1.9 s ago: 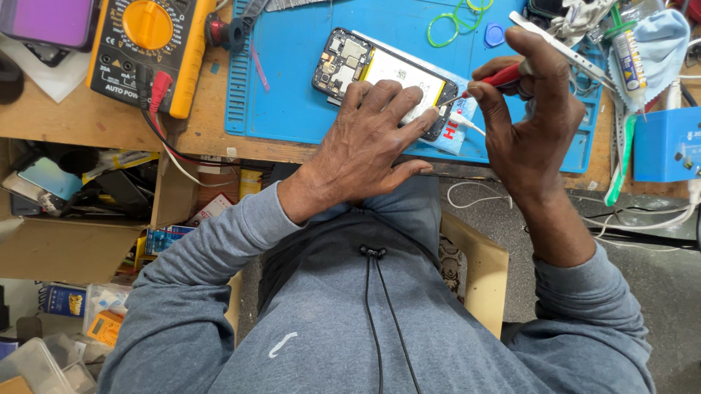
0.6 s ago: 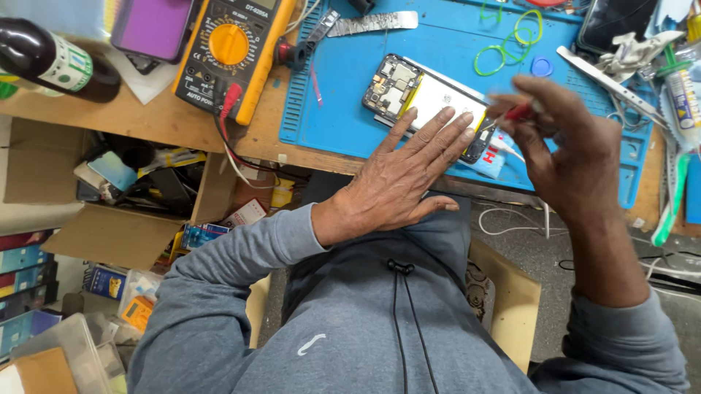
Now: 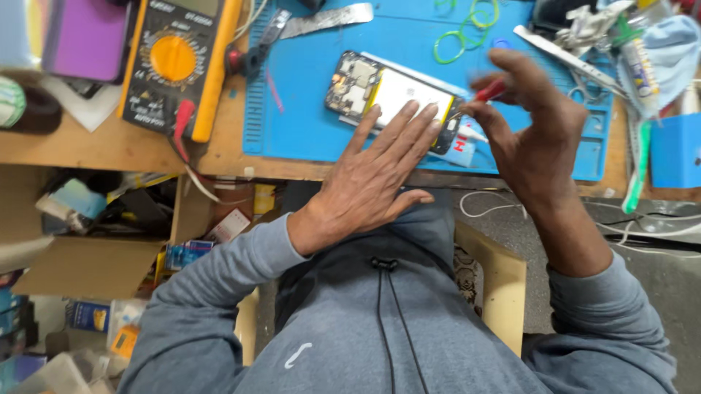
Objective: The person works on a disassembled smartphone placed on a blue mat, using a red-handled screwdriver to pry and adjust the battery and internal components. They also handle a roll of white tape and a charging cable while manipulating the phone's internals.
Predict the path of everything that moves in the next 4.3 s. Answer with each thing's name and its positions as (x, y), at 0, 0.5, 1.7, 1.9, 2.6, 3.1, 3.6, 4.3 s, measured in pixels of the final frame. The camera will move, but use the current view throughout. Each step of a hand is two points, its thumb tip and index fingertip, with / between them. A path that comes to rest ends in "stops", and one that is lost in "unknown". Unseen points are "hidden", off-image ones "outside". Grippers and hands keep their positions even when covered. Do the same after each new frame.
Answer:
red-handled screwdriver: (490, 92) (489, 92) (546, 82) (546, 82) (546, 82) (546, 82) (546, 82) hidden
left hand: (433, 201)/(438, 121) (433, 199)/(435, 118) (407, 121)/(421, 90) (413, 113)/(432, 86) (392, 115)/(407, 92) outside outside outside

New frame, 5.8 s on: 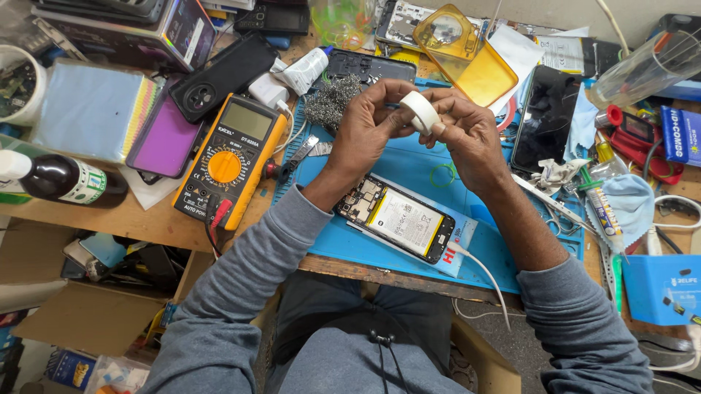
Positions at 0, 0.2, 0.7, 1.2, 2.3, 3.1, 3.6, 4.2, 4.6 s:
roll of white tape: (421, 113) (424, 118) (423, 124) (417, 107) (413, 125) (416, 132) (412, 127) (410, 125) (413, 131)
left hand: (418, 112)/(419, 87) (415, 117)/(424, 93) (418, 124)/(428, 102) (424, 124)/(424, 76) (426, 141)/(426, 103) (428, 148)/(426, 109) (425, 143)/(423, 106) (429, 142)/(417, 101) (430, 156)/(420, 108)
right hand: (432, 130)/(425, 118) (432, 129)/(425, 119) (436, 130)/(426, 126) (431, 123)/(422, 119) (433, 121)/(433, 109) (437, 120)/(436, 114) (434, 125)/(433, 112) (434, 126)/(434, 116) (436, 133)/(440, 125)

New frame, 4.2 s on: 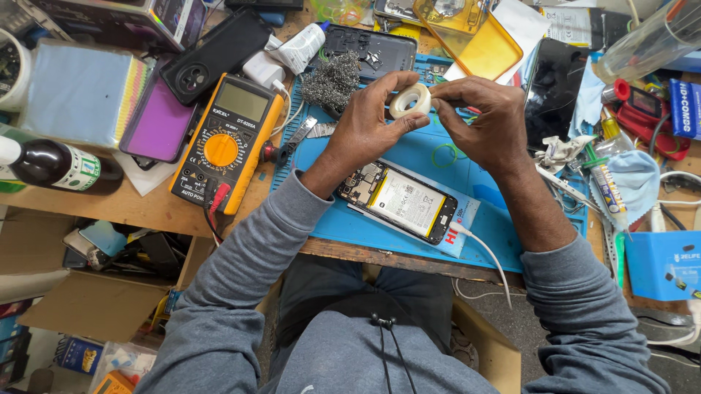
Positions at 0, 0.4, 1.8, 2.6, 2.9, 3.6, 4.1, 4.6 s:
roll of white tape: (411, 103) (414, 109) (416, 114) (411, 109) (410, 110) (415, 134) (422, 133) (472, 130)
small metal scissors: (565, 194) (565, 194) (565, 194) (565, 194) (565, 194) (565, 194) (565, 194) (578, 203)
left hand: (429, 120)/(418, 78) (431, 135)/(420, 85) (430, 137)/(428, 93) (426, 129)/(422, 81) (424, 130)/(423, 83) (428, 141)/(443, 112) (431, 139)/(447, 91) (473, 153)/(496, 89)
right hand: (435, 104)/(435, 93) (437, 111)/(441, 102) (457, 99)/(452, 99) (436, 112)/(434, 97) (434, 112)/(441, 107) (458, 118)/(458, 114) (628, 185)/(626, 171) (568, 193)/(559, 174)

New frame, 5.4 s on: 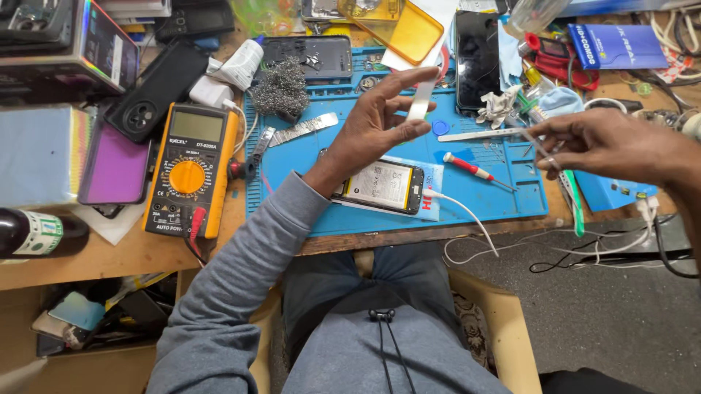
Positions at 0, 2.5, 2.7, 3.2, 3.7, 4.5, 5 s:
roll of white tape: (419, 106) hidden (327, 122) stops
small metal scissors: (541, 150) (509, 146) stops
right hand: (535, 164)/(521, 136) (405, 171)/(400, 169) (407, 169)/(398, 169) (411, 173)/(392, 174) (410, 173)/(394, 174) (420, 202)/(404, 176) (443, 191)/(436, 159)

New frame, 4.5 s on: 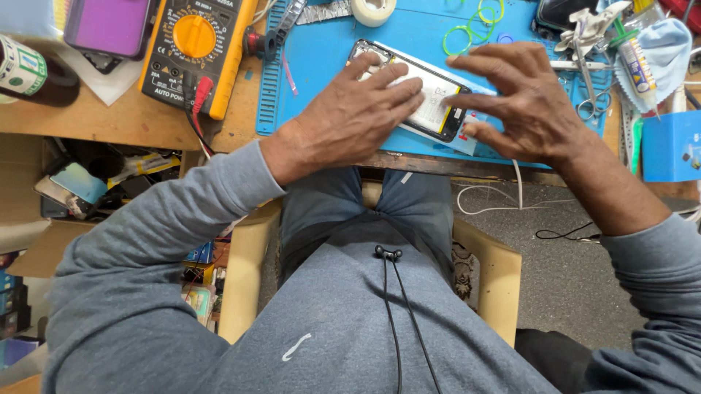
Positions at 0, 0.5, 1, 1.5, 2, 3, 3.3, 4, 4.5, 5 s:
red-handled screwdriver: hidden hidden (554, 126) (554, 126) (529, 97) outside outside outside outside (569, 75)
left hand: (395, 122)/(414, 89) (410, 149)/(420, 83) (417, 151)/(433, 93) (418, 148)/(426, 87) (394, 125)/(413, 70) (429, 181)/(444, 109) (435, 184)/(439, 105) (439, 179)/(434, 106) (438, 176)/(435, 104) (430, 160)/(445, 127)
right hand: (459, 129)/(447, 96) (492, 119)/(492, 80) (438, 143)/(443, 96) (448, 142)/(463, 91) (505, 131)/(509, 111) (558, 13)/outside outside outside outside (553, 87)/(640, 49)

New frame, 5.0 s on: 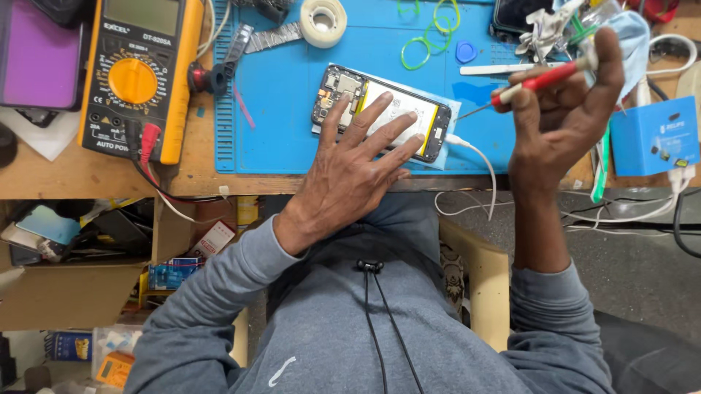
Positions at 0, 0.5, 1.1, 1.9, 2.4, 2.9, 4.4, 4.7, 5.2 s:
red-handled screwdriver: (531, 84) (520, 99) (516, 97) (515, 103) (496, 113) (493, 112) (497, 111) (525, 93) outside
left hand: (404, 176)/(415, 141) (409, 179)/(417, 144) (430, 176)/(436, 134) (426, 171)/(430, 125) (417, 205)/(413, 125) (417, 206)/(413, 127) (416, 203)/(412, 126) (417, 201)/(413, 124) (426, 197)/(419, 120)
right hand: (519, 89)/(603, 44) (493, 105)/(568, 67) (489, 102)/(564, 64) (487, 111)/(562, 75) (467, 123)/(504, 88) (465, 116)/(484, 82) (465, 116)/(492, 85) (498, 91)/(550, 48) outside

